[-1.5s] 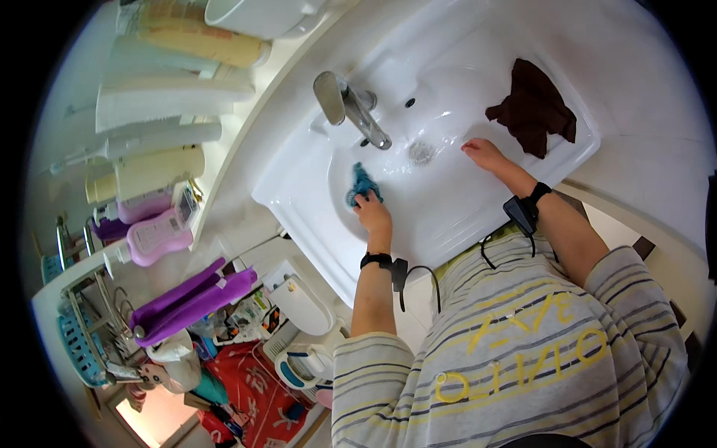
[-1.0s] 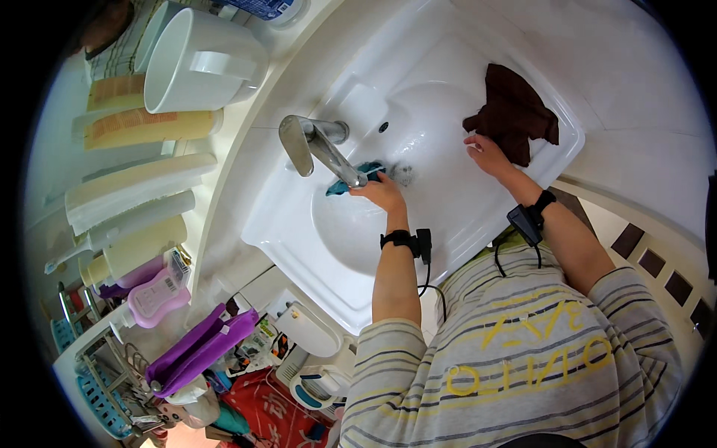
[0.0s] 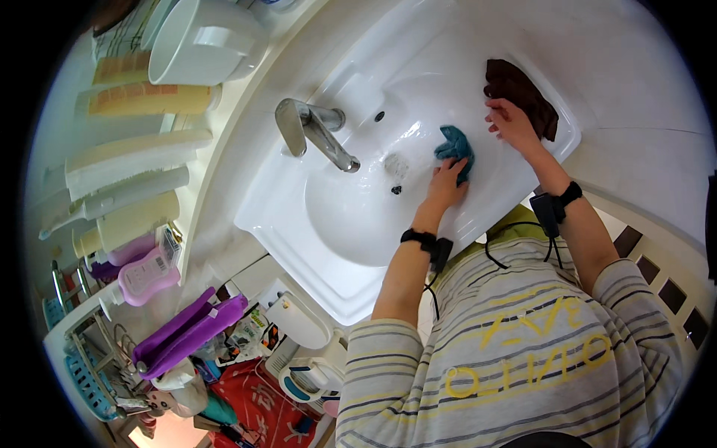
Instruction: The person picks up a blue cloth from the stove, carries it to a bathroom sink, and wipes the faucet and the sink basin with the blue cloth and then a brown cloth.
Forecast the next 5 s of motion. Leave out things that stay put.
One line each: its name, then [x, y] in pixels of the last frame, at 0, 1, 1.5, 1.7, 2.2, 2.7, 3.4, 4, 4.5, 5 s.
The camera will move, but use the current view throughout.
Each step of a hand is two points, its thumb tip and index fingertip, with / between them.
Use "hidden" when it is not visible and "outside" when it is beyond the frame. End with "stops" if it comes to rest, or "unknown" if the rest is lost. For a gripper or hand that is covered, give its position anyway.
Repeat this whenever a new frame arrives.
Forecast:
blue cloth: [456, 149] [400, 199] [359, 176] [354, 171] [353, 169] [358, 172] [348, 176] [353, 177] [390, 178] [403, 170]
small chrome overflow cap: [397, 189] [374, 196] [341, 213] [340, 215] [345, 217] [348, 215] [348, 218] [347, 218] [338, 178] [336, 164]
left hand: [463, 185]/[465, 159] [380, 193]/[378, 190] [343, 213]/[342, 209] [344, 215]/[341, 211] [353, 217]/[352, 212] [356, 215]/[354, 211] [355, 218]/[354, 214] [351, 216]/[352, 211] [335, 174]/[340, 168] [344, 162]/[337, 167]
right hand: [492, 115]/[488, 106] [411, 201]/[410, 185] [356, 162]/[365, 159] [354, 158]/[361, 157] [353, 157]/[359, 155] [357, 156]/[361, 153] [347, 167]/[353, 163] [351, 165]/[356, 162] [396, 168]/[401, 171] [410, 162]/[416, 165]

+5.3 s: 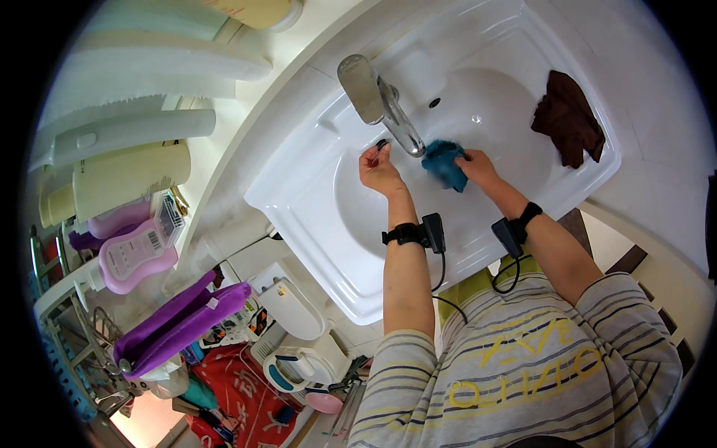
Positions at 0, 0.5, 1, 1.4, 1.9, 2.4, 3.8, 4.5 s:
blue cloth: [445, 164] [451, 162] [444, 162] [421, 160] [437, 155] [453, 154] [414, 157] [423, 160]
left hand: [385, 146]/[377, 150] [381, 143]/[371, 158] [418, 158]/[421, 153] [404, 148]/[409, 149] [476, 154]/[456, 158] [466, 153]/[447, 131] [352, 147]/[376, 142] [389, 153]/[385, 149]
right hand: [454, 159]/[457, 163] [460, 164]/[464, 164] [432, 140]/[431, 143] [417, 138]/[423, 114] [434, 134]/[416, 144] [446, 133]/[434, 143] [440, 156]/[433, 132] [440, 114]/[438, 113]

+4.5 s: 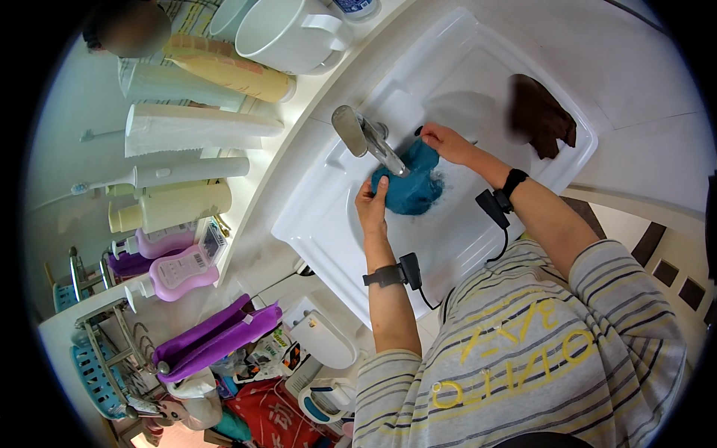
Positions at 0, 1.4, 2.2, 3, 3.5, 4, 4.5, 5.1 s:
blue cloth: [412, 179] [428, 156] [428, 166] [446, 184] stops
left hand: [386, 178]/[384, 176] [397, 186]/[391, 187] [395, 176]/[391, 176] [419, 185]/[412, 180] [414, 164]/[421, 156] [410, 161]/[417, 151] [390, 160]/[398, 150] [406, 161]/[417, 161]
right hand: [424, 139]/[423, 138] [429, 127]/[426, 128] [436, 153]/[436, 142] [447, 154]/[443, 154] [407, 166]/[399, 168] [411, 147]/[403, 150] [405, 169]/[397, 170] [410, 167]/[404, 167]

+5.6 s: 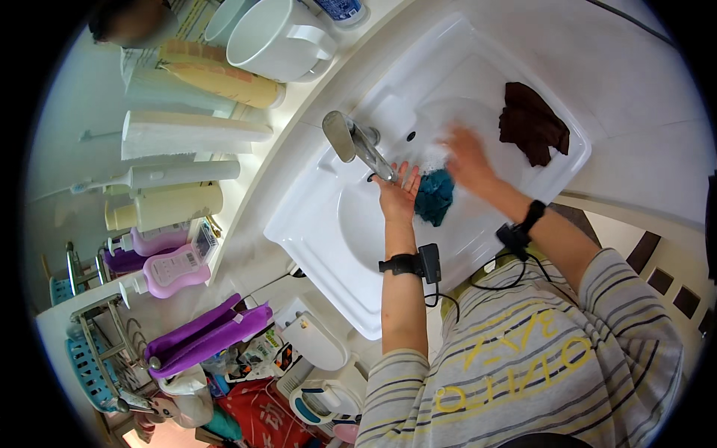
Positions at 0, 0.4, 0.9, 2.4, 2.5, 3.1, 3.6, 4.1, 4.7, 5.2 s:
brown cloth: [532, 123] [519, 126] [391, 187] [295, 222] [295, 227] [410, 284] [370, 263] [412, 286] [356, 320] [346, 307]
left hand: [376, 176]/[394, 168] [385, 175]/[409, 165] [388, 181]/[386, 175] [322, 226]/[292, 212] [320, 231]/[294, 217] [429, 299]/[416, 284] [390, 273]/[378, 263] [432, 302]/[422, 287] [379, 335]/[361, 328] [373, 318]/[355, 309]
right hand: [448, 164]/[435, 147] [523, 137]/[524, 121] [401, 158]/[396, 165] [397, 207]/[394, 211] [391, 216]/[388, 221] [405, 270]/[399, 262] [408, 257]/[405, 251] [416, 247]/[414, 242] [401, 274]/[399, 269] [387, 285]/[386, 280]

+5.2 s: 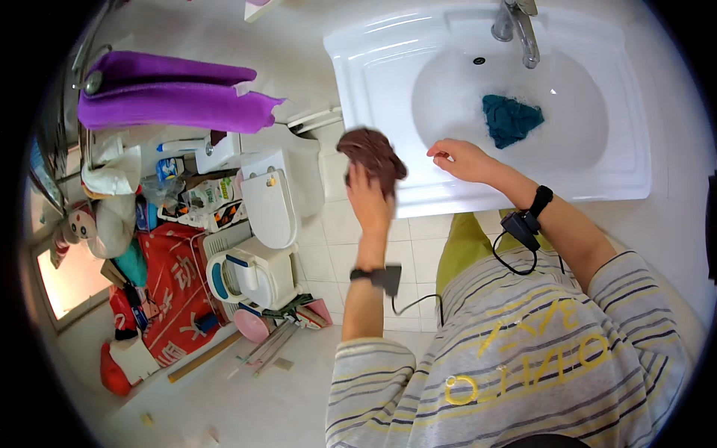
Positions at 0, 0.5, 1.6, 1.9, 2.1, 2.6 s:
brown cloth: [372, 159] [515, 187] [602, 77] [596, 80] [516, 17] [568, 25]
left hand: [384, 194]/[375, 171] [517, 204]/[524, 181] [598, 98]/[601, 87] [587, 89]/[592, 69] [534, 39]/[519, 19] [587, 51]/[578, 28]
right hand: [436, 162]/[434, 158] [513, 186]/[506, 170] [623, 166]/[630, 156] stops

